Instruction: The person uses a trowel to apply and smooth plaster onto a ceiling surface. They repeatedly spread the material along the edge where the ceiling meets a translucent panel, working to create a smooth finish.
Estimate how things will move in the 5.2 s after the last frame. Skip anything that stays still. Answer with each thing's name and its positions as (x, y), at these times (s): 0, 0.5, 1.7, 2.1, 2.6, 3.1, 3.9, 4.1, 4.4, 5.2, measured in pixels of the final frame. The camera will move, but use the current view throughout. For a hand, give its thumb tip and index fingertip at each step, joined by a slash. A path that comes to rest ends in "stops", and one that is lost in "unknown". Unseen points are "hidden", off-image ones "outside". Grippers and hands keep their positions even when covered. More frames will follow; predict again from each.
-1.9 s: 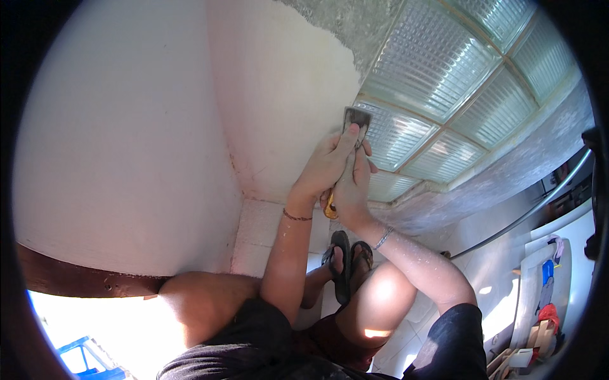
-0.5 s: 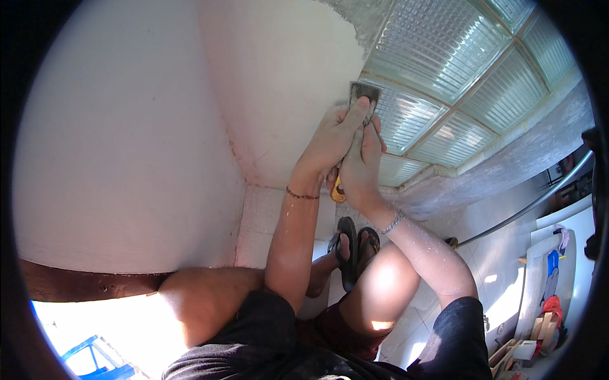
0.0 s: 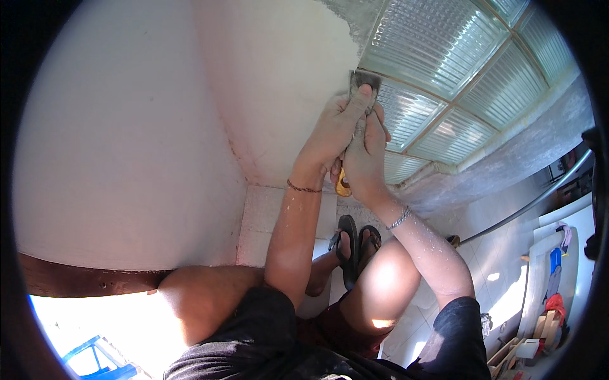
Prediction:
metal scraper with yellow handle: (358, 123) (360, 117) (385, 138) (376, 128) (373, 121) (371, 125) (373, 121) (371, 121) (373, 115) (374, 117)
left hand: (365, 85)/(378, 117) (371, 75)/(383, 110) (365, 90)/(403, 107) (360, 96)/(388, 114) (363, 88)/(385, 116) (362, 90)/(382, 121) (363, 85)/(383, 120) (364, 82)/(381, 117) (365, 76)/(384, 112) (372, 76)/(386, 112)
right hand: (352, 115)/(342, 113) (354, 110)/(345, 105) (380, 152)/(381, 141) (377, 137)/(372, 121) (371, 137)/(376, 106) (367, 140)/(374, 112) (367, 138)/(371, 112) (367, 136)/(368, 112) (368, 131)/(367, 108) (366, 132)/(372, 107)

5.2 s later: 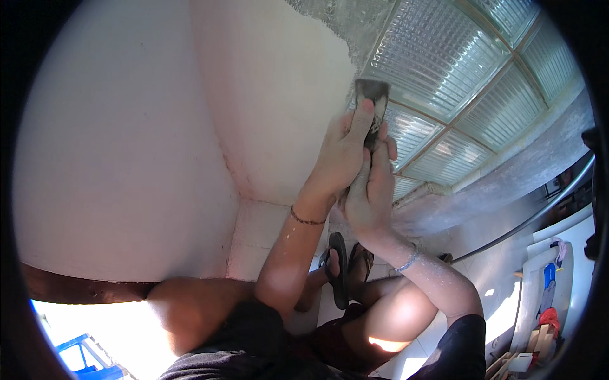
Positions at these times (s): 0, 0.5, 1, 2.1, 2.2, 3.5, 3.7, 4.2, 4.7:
metal scraper with yellow handle: (369, 140) (368, 145) (383, 165) (356, 152) (356, 152) (356, 150) (359, 142) stops
left hand: (368, 98)/(381, 134) (363, 101)/(381, 139) (373, 208)/(374, 192) (349, 132)/(366, 167) (350, 132)/(365, 168) (359, 122)/(361, 163) (358, 117)/(362, 160) stops
right hand: (360, 154)/(368, 128) (357, 161)/(365, 134) (396, 181)/(394, 160) (343, 197)/(353, 165) (341, 198)/(349, 167) (339, 196)/(343, 169) (339, 194)/(344, 163) (340, 194)/(347, 161) (340, 189)/(342, 167)

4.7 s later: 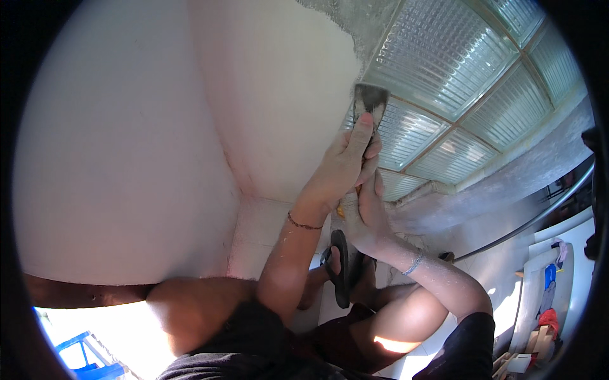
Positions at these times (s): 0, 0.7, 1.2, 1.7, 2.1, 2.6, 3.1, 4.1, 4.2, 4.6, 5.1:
metal scraper with yellow handle: (363, 143) (370, 129) (367, 135) (367, 134) (366, 137) (369, 137) (375, 125) (378, 149) (378, 148) (385, 141) (381, 146)
left hand: (366, 111)/(368, 156) (372, 99)/(374, 149) (372, 99)/(374, 150) (370, 97)/(373, 149) (372, 93)/(375, 146) (375, 92)/(376, 147) (370, 70)/(380, 127) (356, 118)/(389, 137) (360, 117)/(387, 139) (366, 114)/(389, 139) (363, 114)/(386, 145)
right hand: (343, 188)/(345, 165) (349, 182)/(354, 156) (351, 182)/(355, 161) (351, 181)/(352, 162) (349, 180)/(355, 158) (356, 178)/(367, 143) (360, 161)/(367, 130) (376, 176)/(380, 154) (376, 174)/(381, 150) (385, 172)/(385, 145) (379, 173)/(382, 146)

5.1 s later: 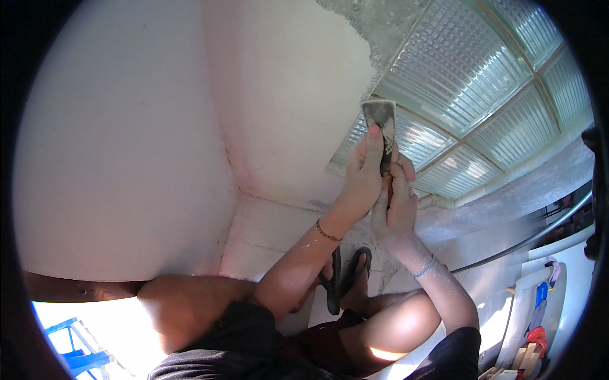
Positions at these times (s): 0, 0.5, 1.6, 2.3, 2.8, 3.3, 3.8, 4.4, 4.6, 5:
metal scraper with yellow handle: (385, 157) (382, 161) (366, 164) (365, 157) (366, 159) (364, 166) (365, 154) (376, 167) (386, 167) (359, 164)
left hand: (371, 124)/(391, 156) (370, 121)/(390, 157) (368, 124)/(379, 158) (370, 117)/(378, 156) (369, 118)/(377, 157) (368, 124)/(378, 160) (366, 115)/(378, 151) (372, 144)/(378, 164) (375, 136)/(396, 155) (363, 128)/(375, 145)
right hand: (382, 184)/(387, 157) (376, 182)/(385, 154) (360, 182)/(359, 164) (357, 176)/(352, 161) (358, 178)/(359, 153) (357, 181)/(358, 156) (355, 175)/(356, 152) (362, 190)/(377, 170) (374, 195)/(397, 165) (343, 201)/(375, 158)

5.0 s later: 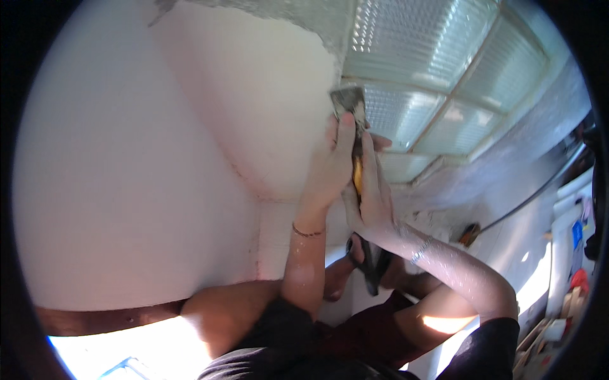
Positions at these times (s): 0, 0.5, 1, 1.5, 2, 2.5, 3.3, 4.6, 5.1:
metal scraper with yellow handle: (355, 147) (343, 143) (349, 142) (348, 140) (348, 140) (347, 141) (350, 140) (353, 127) (352, 129)
left hand: (346, 112)/(365, 125) (333, 106)/(357, 124) (340, 101)/(360, 132) (343, 98)/(358, 131) (344, 96)/(357, 132) (345, 98)/(355, 130) (349, 98)/(358, 129) (351, 80)/(363, 122) (350, 80)/(364, 116)
right hand: (351, 185)/(369, 137) (324, 175)/(353, 139) (328, 174)/(359, 136) (328, 174)/(342, 147) (324, 177)/(338, 154) (323, 176)/(338, 150) (331, 173)/(342, 151) (338, 167)/(346, 139) (336, 165)/(346, 135)

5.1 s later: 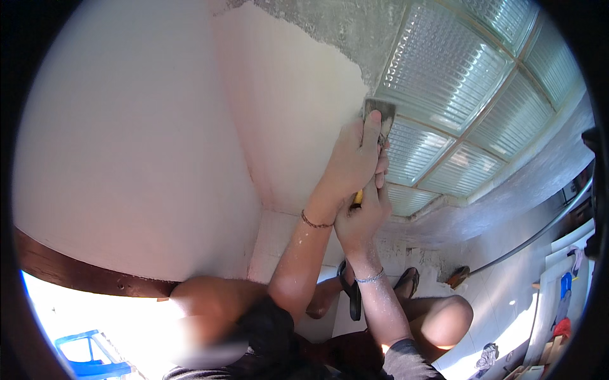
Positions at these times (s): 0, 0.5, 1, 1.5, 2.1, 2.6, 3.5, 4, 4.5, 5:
metal scraper with yellow handle: (371, 153) (379, 148) (383, 137) (395, 162) (387, 162) (384, 160) (375, 148) (380, 162) (375, 161) (369, 160)
left hand: (379, 110)/(383, 144) (385, 102)/(390, 140) (388, 91)/(396, 127) (383, 142)/(410, 149) (372, 141)/(410, 165) (377, 141)/(400, 173) (365, 127)/(392, 162) (371, 136)/(394, 160) (373, 134)/(389, 162) (371, 135)/(381, 163)
right hand: (350, 183)/(364, 158) (358, 180)/(371, 154) (367, 169)/(381, 132) (392, 181)/(401, 152) (387, 184)/(398, 148) (378, 192)/(394, 148) (364, 179)/(389, 136) (370, 189)/(390, 154) (360, 194)/(383, 155) (354, 193)/(381, 152)

